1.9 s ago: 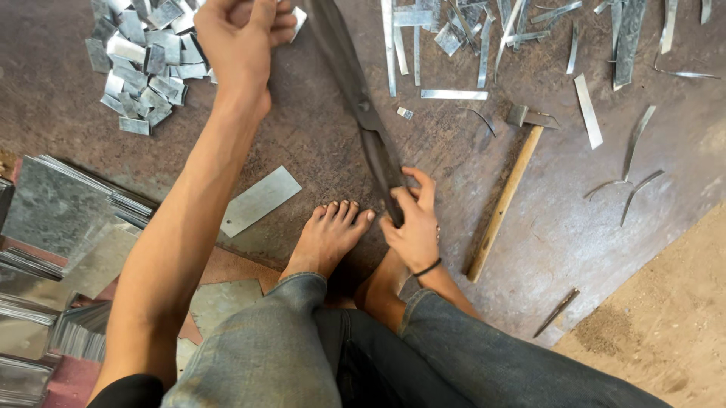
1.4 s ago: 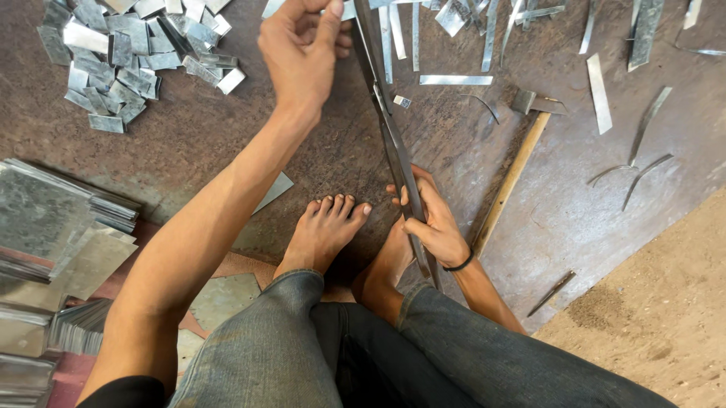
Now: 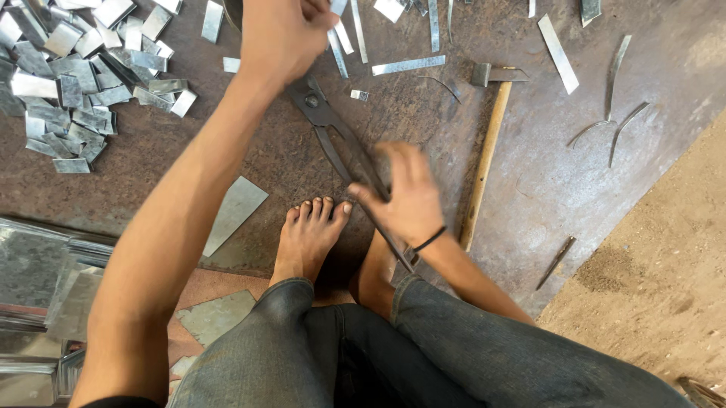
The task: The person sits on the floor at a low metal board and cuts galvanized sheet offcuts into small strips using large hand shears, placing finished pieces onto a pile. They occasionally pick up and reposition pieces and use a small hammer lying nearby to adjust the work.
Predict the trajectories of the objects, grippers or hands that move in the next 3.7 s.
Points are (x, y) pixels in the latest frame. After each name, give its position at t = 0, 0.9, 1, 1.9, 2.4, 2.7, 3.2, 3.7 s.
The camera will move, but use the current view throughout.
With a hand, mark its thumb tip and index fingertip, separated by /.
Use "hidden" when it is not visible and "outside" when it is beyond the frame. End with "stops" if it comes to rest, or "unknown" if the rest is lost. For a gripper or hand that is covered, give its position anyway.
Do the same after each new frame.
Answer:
large hand shears: (314, 104) (306, 95) (306, 95) (306, 95) (306, 95) (306, 95) (306, 95) (337, 95)
short galvanized metal strip: (338, 7) (374, 103) (380, 118) hidden hidden hidden hidden hidden
long galvanized metal strip: (558, 53) (558, 53) (558, 53) (542, 45) (368, 106) (376, 92) (301, 33) outside
left hand: (346, 25)/(331, 18) (373, 129)/(372, 116) (372, 127)/(377, 114) (137, 53)/(120, 30) (349, 86)/(344, 74) (326, 101)/(319, 88) (304, 73)/(310, 67) outside
right hand: (350, 185)/(384, 142) (375, 158)/(381, 108) (379, 142)/(389, 111) (546, 66)/(560, 60) (386, 127)/(387, 110) (395, 104)/(397, 95) (367, 146)/(376, 120) (380, 203)/(376, 179)

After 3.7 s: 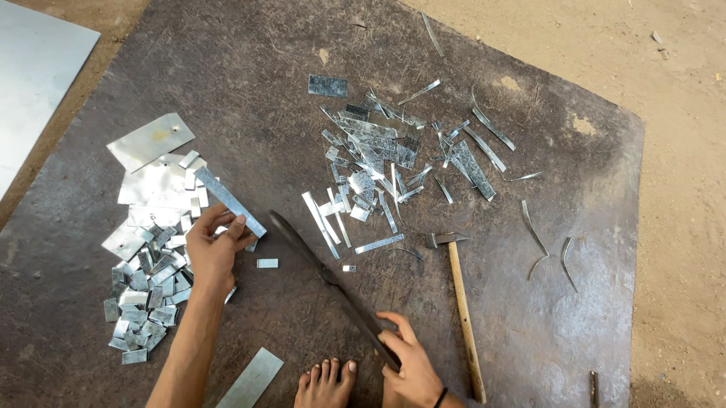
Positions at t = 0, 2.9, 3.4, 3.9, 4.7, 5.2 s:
large hand shears: (331, 279) (328, 286) (326, 286) (319, 280) (327, 294) (294, 296)
long galvanized metal strip: (230, 202) hidden hidden (304, 255) (315, 267) (269, 264)
right hand: (382, 367)/(374, 343) (367, 350)/(376, 351) (370, 349)/(374, 358) (370, 346)/(371, 355) (368, 341)/(375, 358) (367, 342)/(374, 318)

